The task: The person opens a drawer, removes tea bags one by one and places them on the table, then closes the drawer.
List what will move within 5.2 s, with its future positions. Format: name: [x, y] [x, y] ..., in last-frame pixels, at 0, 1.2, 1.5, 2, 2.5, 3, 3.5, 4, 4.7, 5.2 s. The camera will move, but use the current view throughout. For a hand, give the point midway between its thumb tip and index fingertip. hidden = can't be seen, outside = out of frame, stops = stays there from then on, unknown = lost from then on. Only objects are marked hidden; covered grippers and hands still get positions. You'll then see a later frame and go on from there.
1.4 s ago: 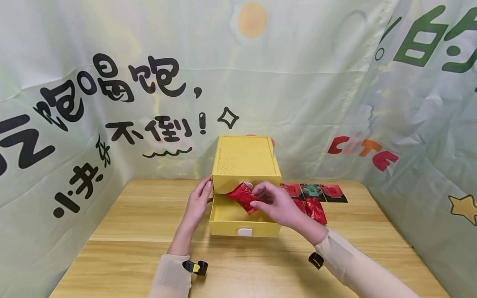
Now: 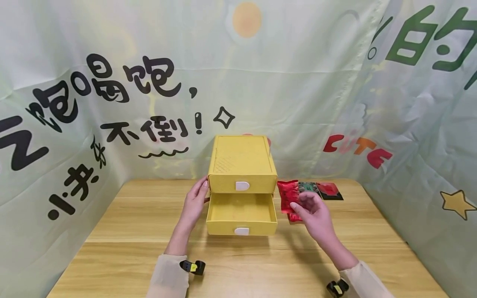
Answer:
shiny red tea packet: [288, 196] [332, 201] [338, 206] [337, 213] [333, 213] [329, 210] stops
right hand: [300, 202] [343, 207] [350, 213] [350, 216] [347, 215] [342, 214] [342, 206] [315, 199] [261, 218] [241, 231]

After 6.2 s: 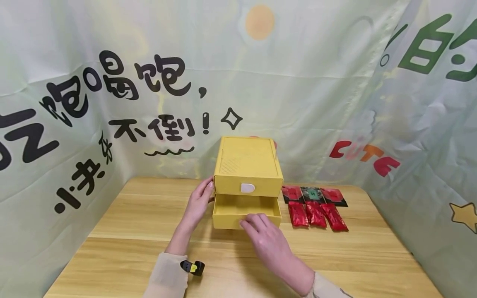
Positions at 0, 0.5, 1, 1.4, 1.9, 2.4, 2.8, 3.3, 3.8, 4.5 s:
yellow drawer with white handle: [247, 215] [247, 211] [246, 207] [246, 205] stops
yellow drawer with white handle: hidden hidden [244, 217] [244, 217] [244, 217] [244, 217] [244, 217] [245, 216] [245, 218] [244, 227]
right hand: [250, 226] [250, 219] [250, 213] [250, 208] [250, 205] [254, 205] [255, 212] [252, 221] [251, 224] [251, 237]

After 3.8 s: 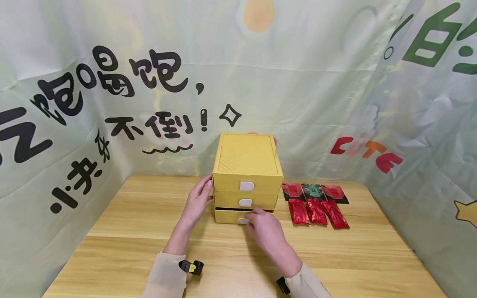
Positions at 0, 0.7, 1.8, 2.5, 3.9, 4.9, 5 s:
yellow drawer with white handle: [244, 217] [243, 226] [243, 239] stops
right hand: [251, 222] [251, 235] [252, 262] [254, 234] [241, 234] stops

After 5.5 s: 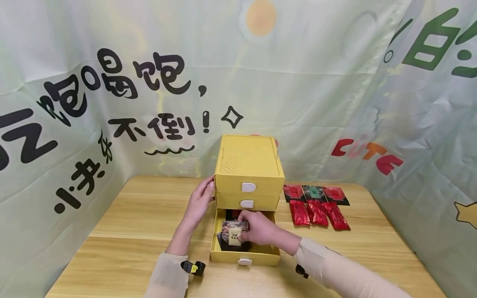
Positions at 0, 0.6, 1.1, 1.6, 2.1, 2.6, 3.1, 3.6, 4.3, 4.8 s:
dark tea bag with cream label: [235, 235] [239, 232] [248, 226] [257, 221] [277, 219] [296, 221] [305, 231] [306, 238] [308, 241] [307, 242]
right hand: [242, 235] [247, 231] [256, 227] [267, 224] [287, 219] [306, 221] [314, 228] [314, 233] [318, 236] [319, 237]

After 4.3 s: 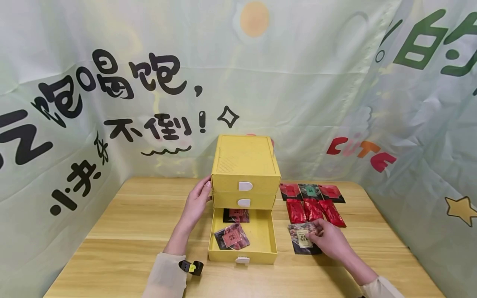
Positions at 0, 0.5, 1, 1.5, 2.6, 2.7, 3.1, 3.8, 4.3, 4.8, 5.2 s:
right hand: [314, 233] [315, 235] [315, 234] [314, 230] [276, 216] [273, 218] [260, 225] [246, 236] [243, 240] [244, 238] [242, 236]

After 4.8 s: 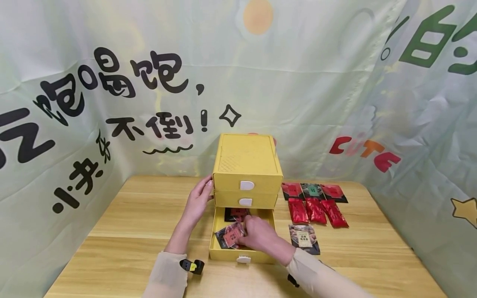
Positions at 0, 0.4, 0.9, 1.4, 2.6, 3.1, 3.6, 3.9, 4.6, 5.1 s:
dark tea bag with pink label: [232, 236] [231, 235] [231, 233] [235, 230] [256, 224] [271, 224] [286, 225] [297, 227] [316, 232] [326, 234]
right hand: [245, 238] [243, 236] [241, 232] [242, 228] [263, 219] [280, 218] [296, 219] [307, 222] [327, 224] [337, 225]

